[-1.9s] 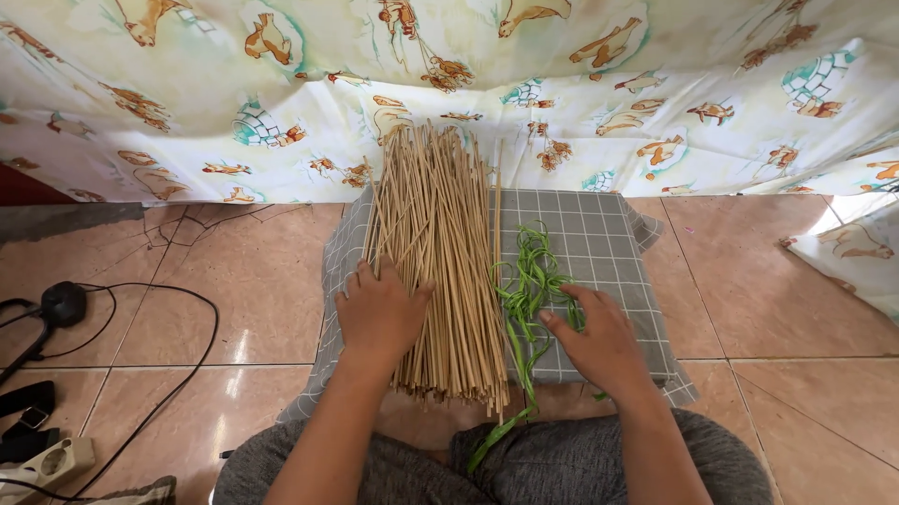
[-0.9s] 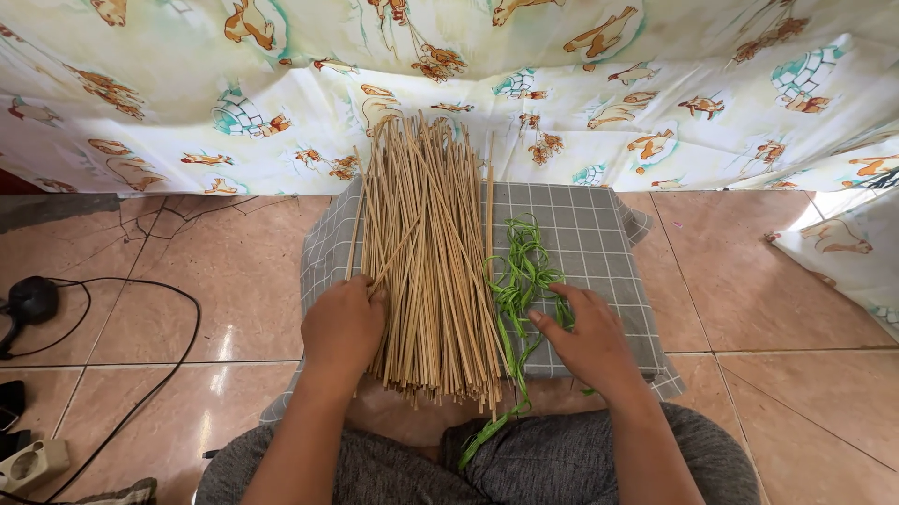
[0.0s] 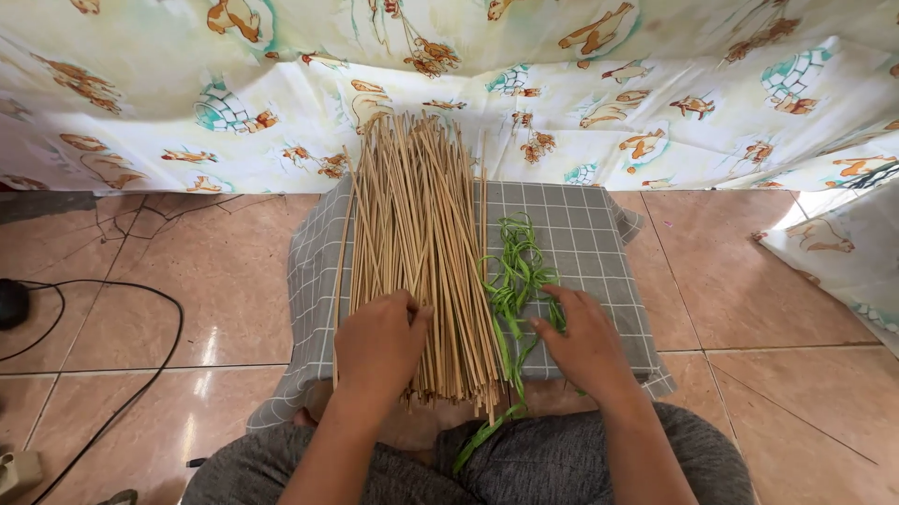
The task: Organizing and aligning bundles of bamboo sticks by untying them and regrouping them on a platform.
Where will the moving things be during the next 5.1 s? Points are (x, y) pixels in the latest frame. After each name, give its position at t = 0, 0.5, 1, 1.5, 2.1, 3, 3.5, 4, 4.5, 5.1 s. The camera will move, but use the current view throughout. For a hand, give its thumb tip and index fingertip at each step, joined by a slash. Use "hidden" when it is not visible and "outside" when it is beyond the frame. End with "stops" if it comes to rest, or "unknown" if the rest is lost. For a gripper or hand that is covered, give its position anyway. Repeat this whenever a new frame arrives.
green plastic tying string: (553, 309) (591, 290) (571, 290) (577, 280) stops
left hand: (419, 313)/(409, 314) (396, 290)/(377, 293) (357, 292)/(339, 281) (412, 273)/(367, 277) (410, 264)/(390, 287) (410, 275)/(374, 258) (416, 266)/(379, 252) (406, 263)/(388, 255) (417, 274)/(391, 267) (419, 262)/(415, 267)
right hand: (535, 321)/(545, 290) (591, 292)/(597, 271) (573, 292)/(589, 284) (561, 300)/(578, 288) (555, 301)/(568, 287) (547, 306)/(561, 287) (544, 308)/(557, 287) (542, 311)/(555, 288) stops

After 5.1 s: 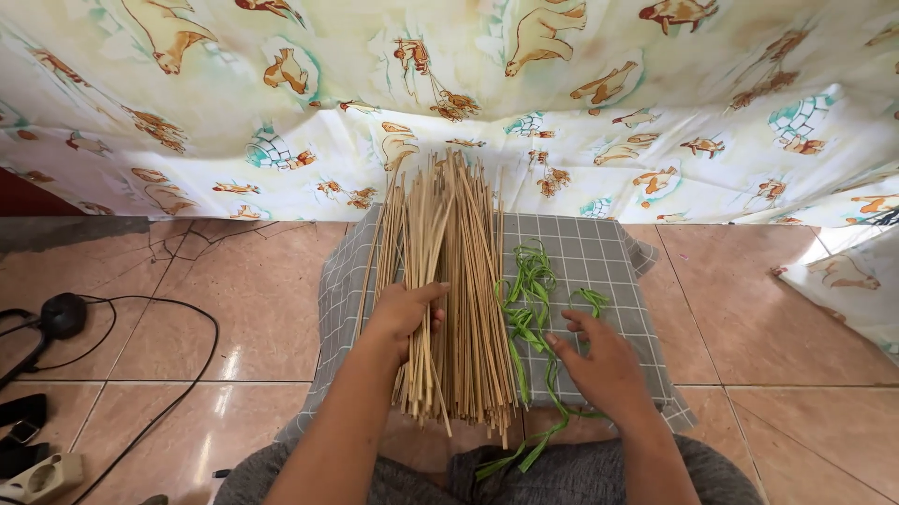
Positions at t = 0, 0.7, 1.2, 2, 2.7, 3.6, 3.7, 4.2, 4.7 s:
bundle of bamboo sticks: (423, 288) (446, 291) (695, 252) (712, 261) (712, 252) (645, 286) (644, 283) (644, 271) (638, 263)
small bunch of bamboo sticks: (389, 260) (389, 260) (389, 260) (389, 260) (389, 260) (389, 260) (389, 260) (372, 274) (355, 283)
left hand: (439, 288)/(435, 293) (473, 339)/(477, 328) (577, 379)/(567, 379) (599, 368)/(595, 291) (584, 374)/(581, 364) (471, 389)/(479, 365) (396, 308)/(384, 296) (368, 313)/(351, 318) (340, 321)/(340, 328)
right hand: (552, 340)/(567, 314) (553, 325)/(565, 297) (538, 333)/(530, 289) (562, 319)/(591, 256) (570, 304)/(573, 288) (599, 329)/(581, 313) (598, 325)/(580, 309) (583, 325)/(566, 312) (573, 325)/(562, 312)

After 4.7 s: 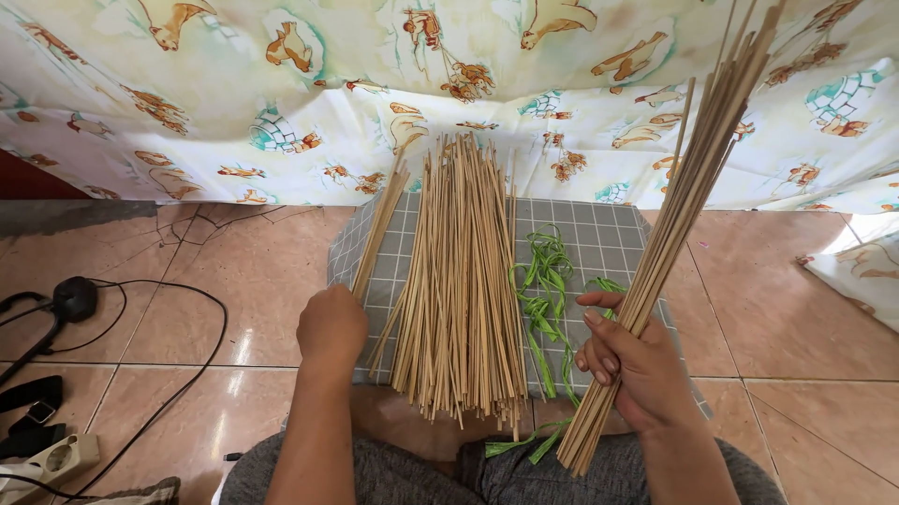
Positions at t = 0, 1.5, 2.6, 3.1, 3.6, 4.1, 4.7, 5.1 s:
bundle of bamboo sticks: (663, 252) (653, 217) (754, 235) (774, 263) (729, 236) (744, 246) (747, 227) (527, 225)
left hand: (350, 308)/(349, 314) (525, 359)/(522, 284) (602, 425)/(607, 344) (614, 375)/(603, 358) (595, 367)/(600, 330) (606, 363)/(585, 378) (597, 378)/(593, 388) (584, 360)/(572, 378)
right hand: (591, 316)/(579, 302) (546, 331)/(533, 341) (580, 326)/(589, 315) (604, 306)/(624, 278) (560, 311)/(599, 254) (559, 310)/(568, 292) (568, 311)/(574, 291) (630, 319)/(663, 244)

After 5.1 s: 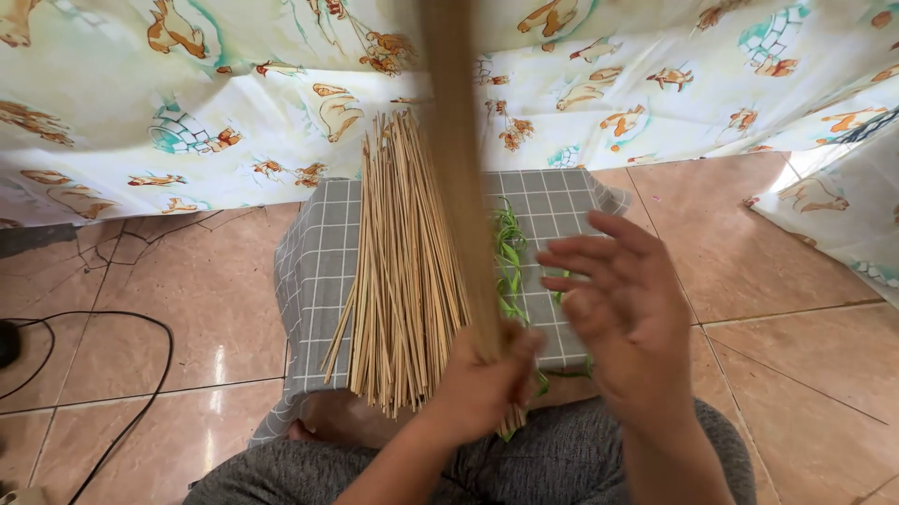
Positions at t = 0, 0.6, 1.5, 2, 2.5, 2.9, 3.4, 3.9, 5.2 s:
bundle of bamboo sticks: (464, 210) (273, 253) (293, 407) (321, 398) (327, 403) (406, 388) (262, 374) (284, 395) (322, 411)
green plastic tying string: (574, 318) (574, 318) (574, 318) (574, 318) (552, 300) hidden (400, 317) hidden (281, 418)
left hand: (535, 343)/(525, 363) (460, 332)/(512, 311) (464, 401)/(461, 365) (422, 364)/(414, 362) (428, 368)/(428, 348) (480, 387)/(489, 350) (334, 341)/(329, 311) (373, 327)/(365, 334) (471, 366)/(457, 316)
right hand: (566, 300)/(594, 215) (471, 405)/(452, 349) (497, 422)/(504, 407) (574, 322)/(585, 294) (584, 320)/(583, 310) (548, 345)/(523, 320) (671, 312)/(654, 300) (704, 264)/(689, 266) (515, 385)/(485, 368)

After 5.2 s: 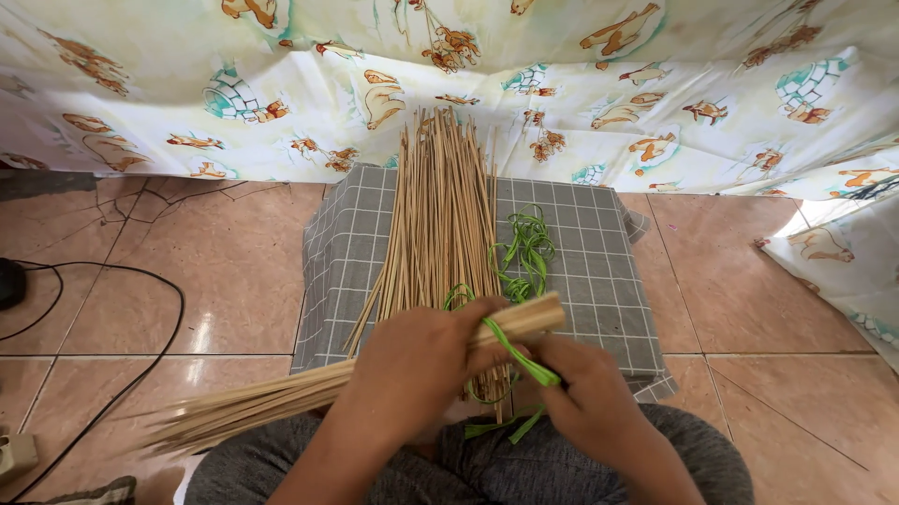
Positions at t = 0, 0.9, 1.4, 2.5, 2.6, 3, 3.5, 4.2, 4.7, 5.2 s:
bundle of bamboo sticks: (358, 376) (349, 394) (403, 416) (380, 412) (402, 430) (364, 403) (358, 399) (385, 419) (349, 409) (356, 398)
green plastic tying string: (517, 353) (529, 408) (574, 463) (565, 454) (575, 471) (552, 432) (545, 417) (571, 464) (532, 422) (526, 392)
left hand: (512, 352)/(496, 302) (483, 382)/(476, 379) (543, 440)/(536, 422) (526, 426)/(510, 427) (538, 451)/(526, 444) (507, 408)/(498, 415) (505, 403)/(494, 408) (532, 441)/(516, 442) (493, 404)/(479, 411) (484, 378)/(476, 369)
right hand: (542, 377)/(514, 357) (547, 398)/(538, 396) (580, 384)/(579, 379) (623, 454)/(601, 423) (570, 394)/(565, 397) outside outside (627, 434)/(599, 402) outside/(576, 461) (539, 503)/(534, 469)

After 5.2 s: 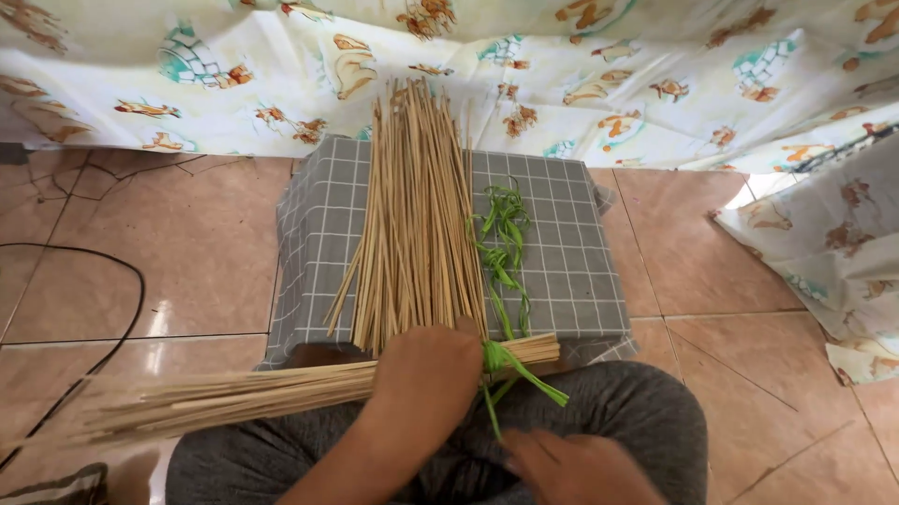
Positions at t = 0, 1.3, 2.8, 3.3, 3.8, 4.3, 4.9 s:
bundle of bamboo sticks: (330, 386) (492, 438) (453, 415) (449, 419) (459, 414) (457, 420) (452, 414)
green plastic tying string: (497, 362) (524, 340) (482, 324) (474, 334) (478, 331) (475, 338) (475, 342)
left hand: (457, 354)/(449, 346) (541, 364)/(530, 314) (493, 325)/(502, 309) (488, 329)/(495, 315) (488, 328)/(492, 342) (477, 334)/(487, 325) (445, 307)/(458, 315)
right hand: (516, 464)/(509, 434) (559, 330)/(550, 338) (493, 331)/(494, 316) (504, 312)/(497, 308) (504, 355)/(498, 288) (492, 355)/(479, 334) (508, 355)/(501, 348)

